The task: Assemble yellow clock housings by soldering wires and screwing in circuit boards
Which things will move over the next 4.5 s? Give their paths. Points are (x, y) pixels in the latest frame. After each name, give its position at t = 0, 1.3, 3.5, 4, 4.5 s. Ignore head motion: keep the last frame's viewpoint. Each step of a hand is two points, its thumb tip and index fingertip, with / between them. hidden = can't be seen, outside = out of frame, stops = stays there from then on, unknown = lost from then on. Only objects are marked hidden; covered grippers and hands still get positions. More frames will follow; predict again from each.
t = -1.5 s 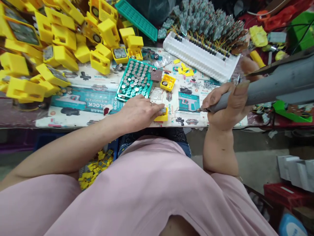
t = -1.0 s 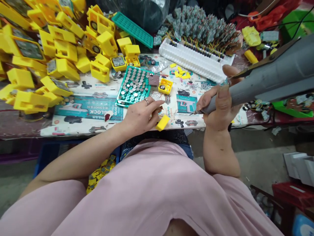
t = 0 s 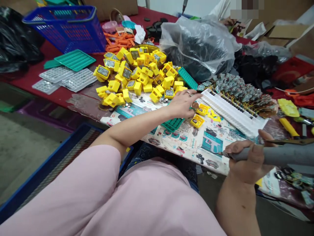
gray electric screwdriver: (275, 155) (270, 160) hidden (265, 146) (281, 151)
yellow clock housing: hidden (185, 146) (189, 146) (192, 146) (192, 146)
left hand: (189, 108)/(198, 94) (176, 151)/(194, 146) (186, 148)/(196, 131) (195, 143)/(193, 141) (202, 135)/(198, 136)
right hand: (250, 146)/(261, 133) (253, 150)/(249, 136) unknown

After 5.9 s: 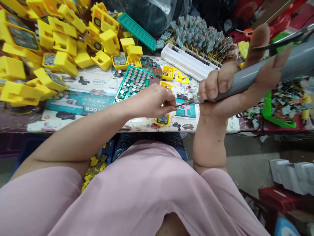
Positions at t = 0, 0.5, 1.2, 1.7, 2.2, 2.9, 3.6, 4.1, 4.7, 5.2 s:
gray electric screwdriver: (250, 77) (265, 73) (259, 74) (256, 87) (257, 86) (250, 87) (250, 83) (245, 85) (245, 84) (240, 90)
yellow clock housing: (162, 119) (162, 119) (162, 119) (164, 117) (167, 118) (163, 121) (161, 117) (162, 110) (159, 108) (159, 108)
yellow clock housing: (119, 62) (119, 62) (119, 62) (119, 62) (119, 62) (119, 62) (119, 62) (119, 62) (114, 49) (136, 90)
left hand: (172, 109)/(171, 111) (174, 109)/(170, 110) (165, 96)/(166, 99) (160, 123)/(170, 107) (164, 124)/(163, 115) (160, 123)/(165, 114) (159, 120)/(162, 114) (162, 101)/(165, 95) (124, 58)/(118, 47) (127, 78)/(149, 88)
right hand: (291, 56)/(265, 29) (278, 51)/(265, 35) (273, 45)/(257, 40) (243, 74)/(241, 63) (223, 86)/(223, 74) (215, 91)/(214, 83) (207, 94)/(211, 79) (206, 94)/(210, 80) (208, 92)/(209, 79) (206, 96)/(205, 85)

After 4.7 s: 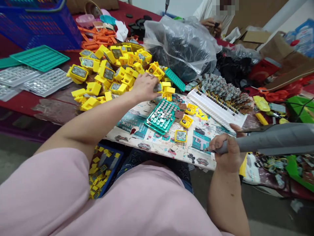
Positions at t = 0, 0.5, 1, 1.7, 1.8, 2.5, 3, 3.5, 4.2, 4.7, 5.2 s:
gray electric screwdriver: (265, 141) (261, 145) (259, 151) (234, 152) (234, 151) (235, 144) (238, 150) (236, 150) (223, 148) (222, 147) (234, 152)
yellow clock housing: (158, 88) (168, 119) (170, 135) (174, 145) (172, 144) (160, 136) (161, 140) (154, 140) (142, 145) (143, 144) (174, 148)
left hand: (163, 94)/(161, 86) (165, 110)/(176, 119) (169, 133)/(179, 131) (174, 154)/(178, 134) (173, 149)/(177, 136) (157, 139)/(164, 132) (159, 145)/(167, 134) (152, 150)/(160, 132) (147, 156)/(138, 138) (147, 155)/(138, 140) (172, 156)/(178, 138)
right hand: (230, 138)/(231, 126) (229, 142)/(228, 131) (230, 146)/(227, 136) (207, 145)/(205, 120) unknown

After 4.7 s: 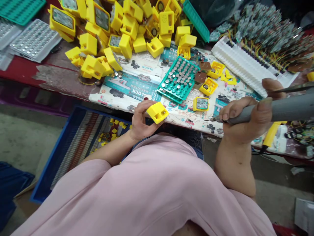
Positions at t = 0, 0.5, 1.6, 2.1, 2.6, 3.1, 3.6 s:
gray electric screwdriver: (275, 110) (307, 113) (290, 101) outside outside outside outside
yellow clock housing: (158, 113) (191, 118) (194, 117) (193, 118) (193, 117) (195, 118) (195, 119)
left hand: (163, 124)/(153, 107) (188, 126)/(197, 106) (190, 124)/(200, 100) (197, 125)/(199, 110) (198, 105)/(200, 98) (192, 117)/(200, 110) (190, 114)/(191, 116)
right hand: (262, 102)/(269, 85) (288, 100)/(291, 79) (222, 103)/(215, 93) (295, 93)/outside outside outside (310, 102)/(312, 85)

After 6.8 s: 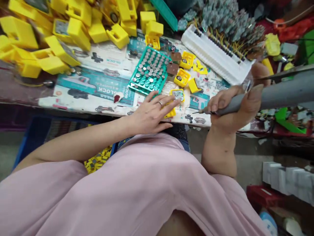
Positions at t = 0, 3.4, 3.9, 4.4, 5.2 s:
yellow clock housing: (170, 111) (182, 75) stops
left hand: (170, 122)/(179, 100) (160, 108)/(174, 102) (173, 119)/(176, 111) (168, 113)/(171, 111) (166, 100)/(166, 103)

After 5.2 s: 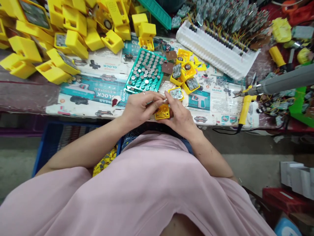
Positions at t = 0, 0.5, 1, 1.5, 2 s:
left hand: (161, 101)/(162, 104) (156, 114)/(160, 112) (152, 106)/(152, 105) (151, 111)/(147, 120) (159, 119)/(154, 126)
right hand: (158, 119)/(161, 92) (156, 119)/(157, 102) (156, 119)/(157, 102) (156, 117)/(157, 101) (161, 115)/(159, 97)

